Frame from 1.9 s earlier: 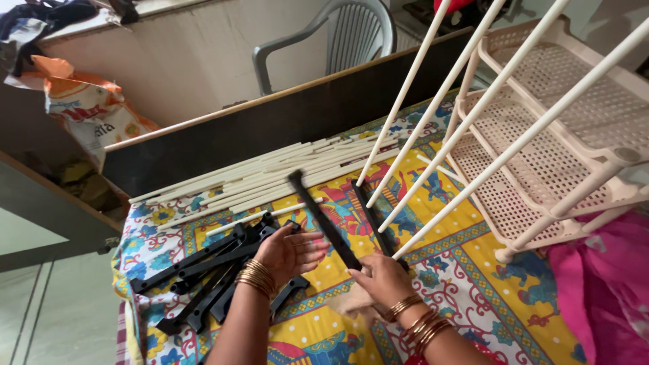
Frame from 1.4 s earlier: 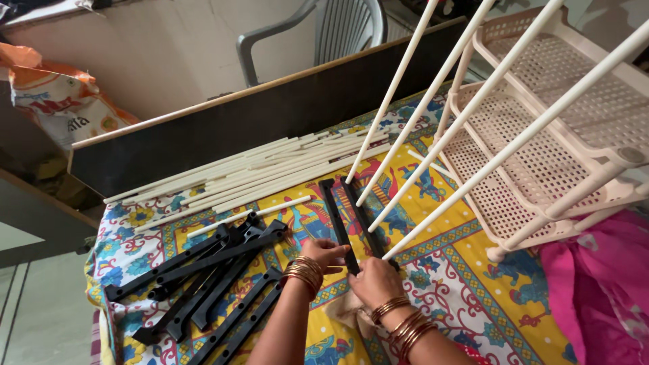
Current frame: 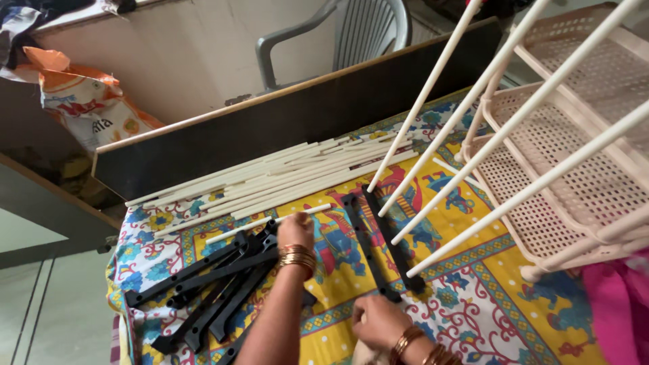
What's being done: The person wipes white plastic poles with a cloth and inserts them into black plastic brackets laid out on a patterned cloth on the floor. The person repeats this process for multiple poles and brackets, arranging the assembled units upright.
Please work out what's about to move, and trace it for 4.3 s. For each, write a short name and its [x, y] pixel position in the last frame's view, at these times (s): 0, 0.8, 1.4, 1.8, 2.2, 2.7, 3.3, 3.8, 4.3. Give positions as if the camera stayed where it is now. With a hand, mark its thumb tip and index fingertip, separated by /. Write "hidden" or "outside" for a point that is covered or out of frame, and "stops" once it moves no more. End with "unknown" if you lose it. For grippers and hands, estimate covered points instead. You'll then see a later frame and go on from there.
beige wiping cloth: [365, 353] [353, 318] [341, 304] [330, 291] [295, 322] [390, 272] [419, 254] outside outside
white plastic pole: hidden hidden [308, 191] [295, 179] [355, 212] [365, 302] [345, 327] [330, 178] [142, 321]
left hand: [311, 221]/[306, 216] [283, 205]/[282, 199] [271, 217]/[265, 224] [295, 275]/[300, 266] [317, 331]/[310, 316] outside outside [292, 335]/[309, 329] [260, 330]/[263, 322]
right hand: [360, 324]/[359, 323] [352, 327]/[350, 322] [366, 282]/[354, 284] [357, 266]/[341, 263] [320, 283]/[314, 276] [426, 208]/[392, 217] [478, 204]/[426, 200] [295, 303]/[302, 324] [275, 357]/[290, 344]

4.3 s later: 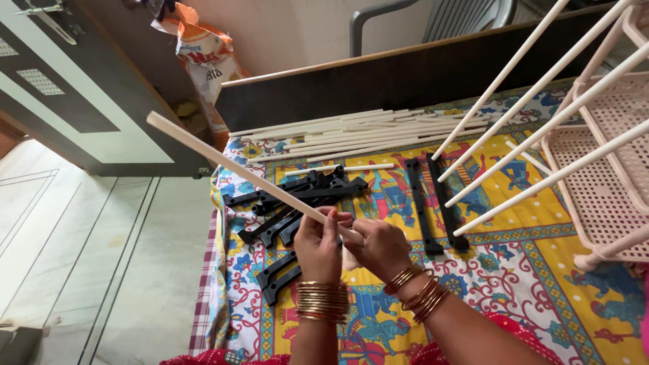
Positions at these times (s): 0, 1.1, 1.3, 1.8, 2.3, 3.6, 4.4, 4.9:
beige wiping cloth: [351, 258] [385, 266] [358, 276] [369, 268] stops
white plastic pole: [259, 182] [187, 203] [210, 152] [520, 108] [556, 139] [513, 131] [494, 120] [591, 145]
left hand: [333, 210]/[335, 208] [268, 199]/[269, 201] [313, 184]/[311, 183] [454, 210]/[453, 191] [417, 248]/[412, 236] [424, 244]/[424, 238] [427, 255]/[423, 239] [432, 254]/[423, 230]
right hand: [338, 235]/[350, 234] [362, 243]/[376, 246] [362, 264]/[365, 240] [447, 191]/[448, 189] [486, 180]/[481, 191] [450, 206]/[451, 208] [440, 201]/[442, 203] [483, 169]/[477, 170]

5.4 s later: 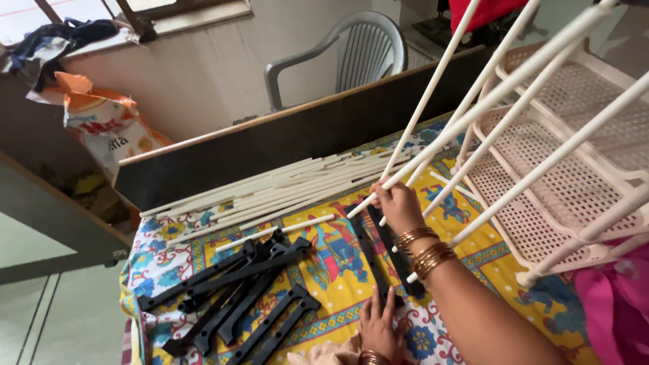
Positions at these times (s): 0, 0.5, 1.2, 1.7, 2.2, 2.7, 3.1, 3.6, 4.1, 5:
black plastic bracket: [370, 253] [369, 252] [367, 249] [367, 248] [367, 254] [367, 252] [367, 252] [367, 255] [369, 254] [375, 240]
white plastic pole: [467, 120] [424, 117] [316, 110] [341, 109] [337, 109] [349, 113] [344, 112] [336, 103] [334, 95] [331, 99]
left hand: [405, 323]/[390, 288] [404, 327]/[391, 292] [404, 326]/[391, 291] [403, 329]/[391, 293] [406, 327]/[393, 293] [406, 326]/[391, 292] [407, 325]/[391, 291] [405, 329]/[391, 294] [404, 324]/[391, 289] [396, 307]/[387, 281]
right hand: [376, 186]/[375, 189] [362, 183]/[363, 187] [326, 174]/[336, 177] [335, 171]/[343, 178] [328, 158]/[341, 152] [340, 150]/[347, 147] [337, 151]/[346, 148] [331, 153]/[343, 153] [368, 246]/[379, 225] [366, 286]/[375, 271]

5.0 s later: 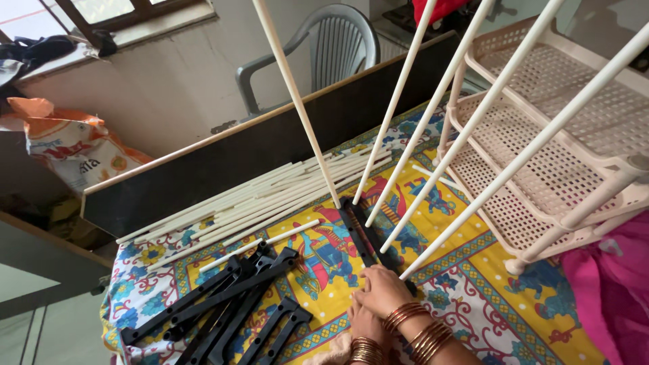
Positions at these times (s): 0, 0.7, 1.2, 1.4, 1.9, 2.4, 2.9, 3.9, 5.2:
black plastic bracket: [360, 243] [351, 248] [340, 248] [336, 248] [334, 252] [336, 260] stops
beige wiping cloth: [333, 354] [333, 354] [333, 354] [333, 354] [333, 354] hidden hidden [302, 331] [279, 316]
white plastic pole: [298, 103] [343, 103] [247, 118] [338, 105] [378, 111] [368, 132] stops
white plastic pole: hidden hidden hidden hidden hidden hidden hidden [272, 207] [280, 239]
left hand: [390, 307]/[378, 282] [385, 316]/[376, 296] [379, 319]/[369, 293] [379, 317]/[371, 293] [377, 322]/[368, 296] [288, 257]/[285, 247] [274, 229]/[273, 218] [235, 224]/[234, 222] [299, 341]/[292, 331]
right hand: [356, 293]/[363, 275] [354, 284]/[359, 271] [350, 295]/[352, 279] [347, 290]/[344, 274] [342, 289]/[344, 268] [323, 331]/[316, 318] [307, 357]/[303, 351] [314, 327]/[316, 304] [287, 302]/[280, 294]

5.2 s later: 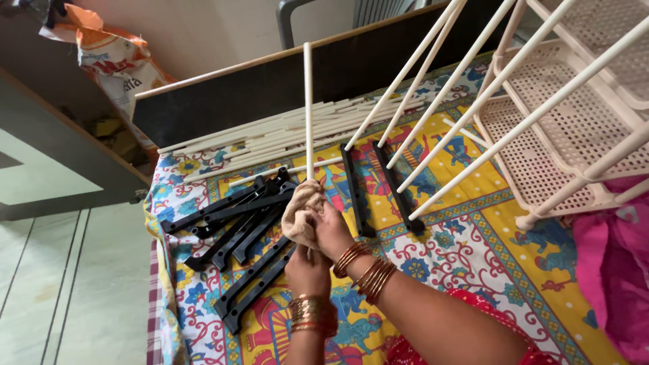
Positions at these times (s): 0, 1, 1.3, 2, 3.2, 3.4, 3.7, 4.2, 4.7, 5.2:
beige wiping cloth: [302, 213] [353, 176] [317, 204] [312, 195] [302, 225] [302, 225] [295, 224] [305, 222] [303, 217] [314, 251]
white plastic pole: [309, 152] [254, 245] [225, 274] [293, 139] [189, 120] [198, 125] [159, 137] [176, 127] [134, 157] [268, 43]
left hand: [316, 238]/[310, 231] [239, 264]/[232, 261] [285, 231]/[280, 224] [293, 160]/[295, 146] [255, 179]/[263, 169] [267, 191]/[275, 186] [241, 183]/[241, 183] [252, 186]/[260, 180] [233, 186]/[225, 185] [307, 159]/[301, 150]
right hand: [309, 208]/[303, 202] [367, 151]/[353, 155] [326, 186]/[315, 183] [306, 182]/[286, 176] [300, 208]/[287, 210] [296, 206]/[286, 218] [292, 228]/[284, 224] [303, 206]/[290, 217] [304, 230]/[307, 224] [331, 208]/[328, 191]

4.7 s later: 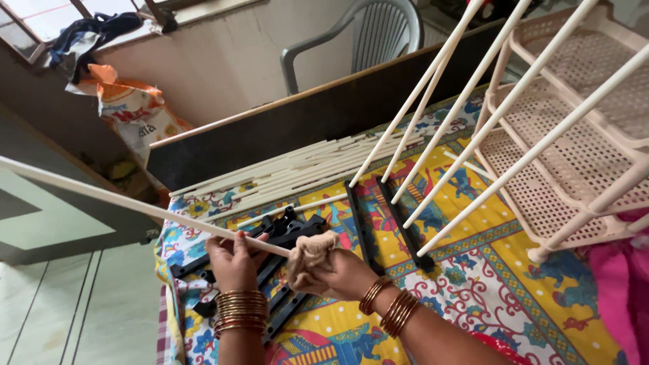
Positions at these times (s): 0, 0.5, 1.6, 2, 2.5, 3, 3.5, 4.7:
beige wiping cloth: [310, 260] [322, 296] stops
white plastic pole: [416, 94] [416, 94] [416, 94] [376, 90] [332, 87] [322, 92] stops
white plastic pole: [147, 209] [273, 97] [500, 146] [499, 145] [497, 145] [448, 142] [334, 106] [337, 105]
left hand: [241, 231]/[232, 230] [312, 201]/[306, 194] [379, 274]/[369, 246] [369, 274]/[364, 246] [370, 274]/[365, 248] [368, 273]/[367, 250] [370, 273]/[367, 250] [369, 271]/[369, 260]
right hand: [311, 273]/[314, 266] [338, 249]/[334, 231] [414, 170]/[411, 174] [403, 179]/[402, 181] [393, 184]/[391, 185] [372, 187]/[374, 187] [334, 171]/[342, 169] [335, 173]/[337, 171]

